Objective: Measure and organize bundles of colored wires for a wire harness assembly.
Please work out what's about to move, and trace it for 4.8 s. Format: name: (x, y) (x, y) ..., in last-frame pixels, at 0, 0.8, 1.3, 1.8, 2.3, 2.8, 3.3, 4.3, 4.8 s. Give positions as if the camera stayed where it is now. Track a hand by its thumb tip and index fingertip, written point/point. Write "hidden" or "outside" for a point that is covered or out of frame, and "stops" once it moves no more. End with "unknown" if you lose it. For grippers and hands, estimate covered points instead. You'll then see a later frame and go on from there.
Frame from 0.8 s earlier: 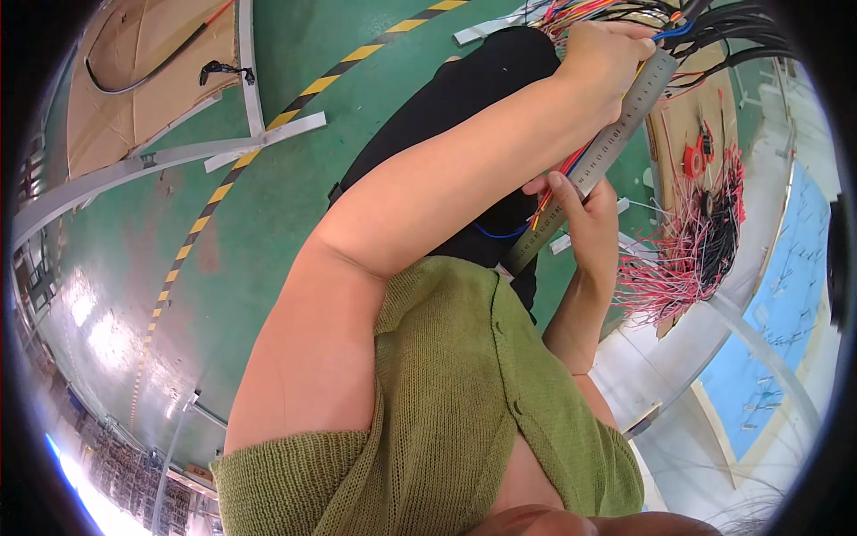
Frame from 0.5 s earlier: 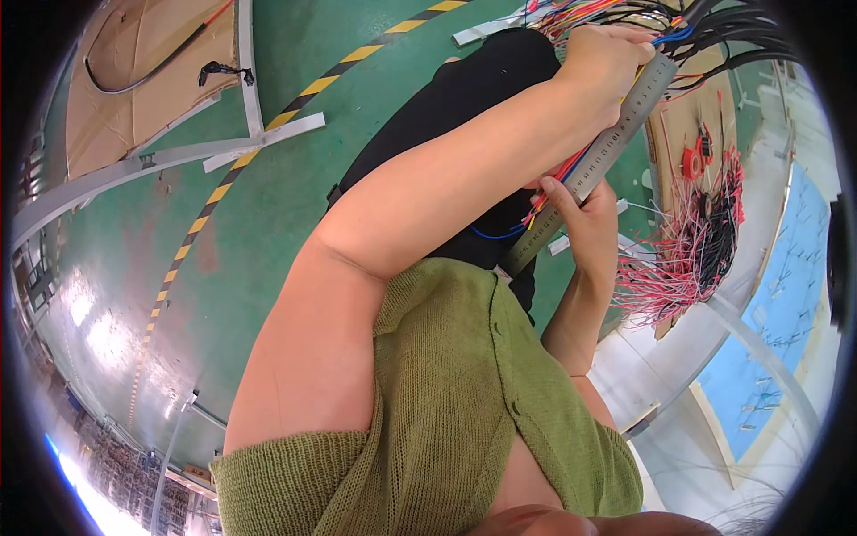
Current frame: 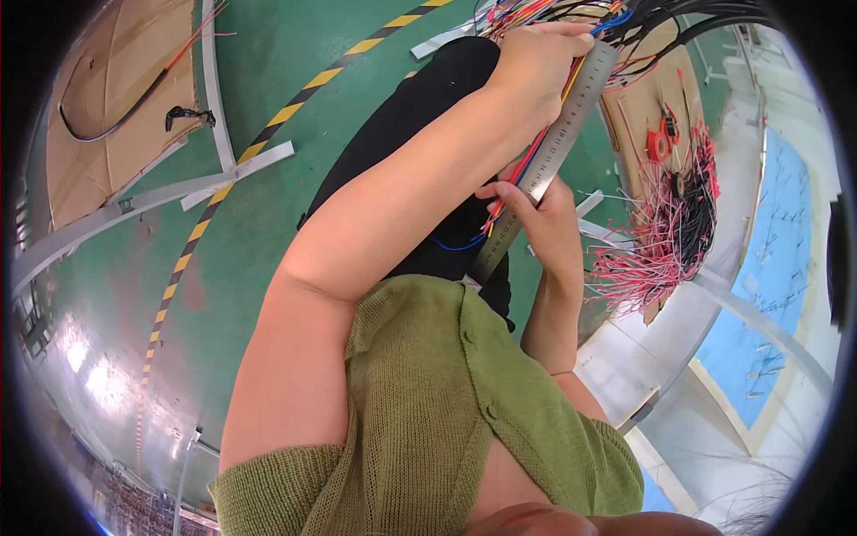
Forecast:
steel ruler: (549, 158) (553, 157) (553, 158) (541, 164) (535, 169) (534, 163) stops
bundle of red, yellow and blue wires: (542, 134) (547, 132) (547, 133) (538, 131) (533, 138) (530, 126) (531, 122) stops
left hand: (588, 39)/(590, 32) (588, 39)/(591, 32) (588, 38)/(592, 34) (582, 38)/(588, 34) (572, 34)/(584, 39) (562, 30)/(572, 32) (565, 22)/(577, 26) (555, 17)/(561, 14) (555, 18)/(562, 16)
right hand: (500, 184)/(503, 177) (505, 183)/(505, 177) (511, 179)/(506, 174) (501, 186)/(500, 181) (499, 197)/(502, 196) (497, 191)/(496, 193) stops

